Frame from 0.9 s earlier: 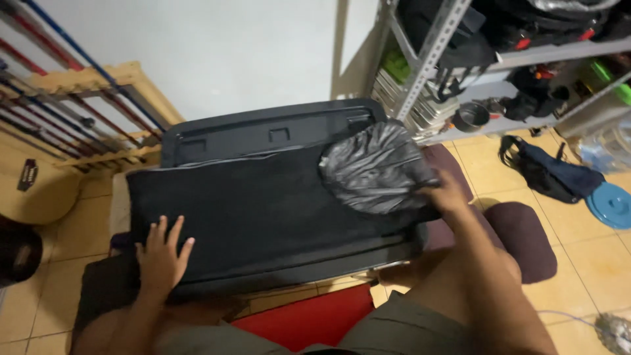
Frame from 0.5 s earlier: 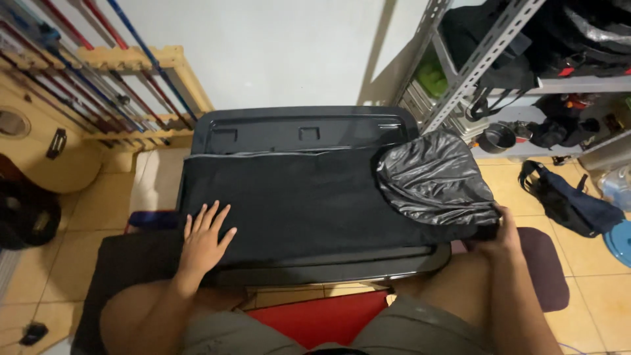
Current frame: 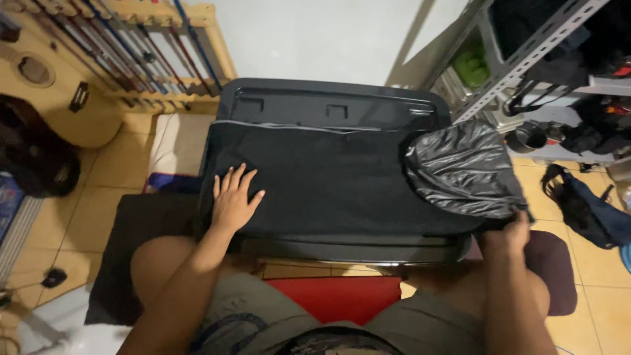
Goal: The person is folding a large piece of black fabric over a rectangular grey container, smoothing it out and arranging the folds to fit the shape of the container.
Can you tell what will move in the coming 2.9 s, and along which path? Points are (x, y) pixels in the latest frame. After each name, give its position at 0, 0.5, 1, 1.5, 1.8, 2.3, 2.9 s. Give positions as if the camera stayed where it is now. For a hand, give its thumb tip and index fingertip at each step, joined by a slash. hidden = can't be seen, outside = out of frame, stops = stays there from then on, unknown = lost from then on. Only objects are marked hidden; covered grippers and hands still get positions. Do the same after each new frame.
black fabric with shiny grey lining: (360, 182) (331, 181) (307, 181) (315, 176) (302, 164) (293, 176) (332, 191)
left hand: (261, 192)/(254, 171) (249, 196)/(243, 173) (257, 185)/(248, 172) (319, 149)/(292, 154) (264, 127)/(260, 146) (230, 155)/(222, 161) (296, 125)/(275, 126)
right hand: (511, 203)/(505, 194) (432, 153)/(439, 130) (314, 194)/(317, 180) (376, 193)/(397, 176) (352, 194)/(369, 172) (349, 187)/(370, 175) (369, 141)/(380, 124)

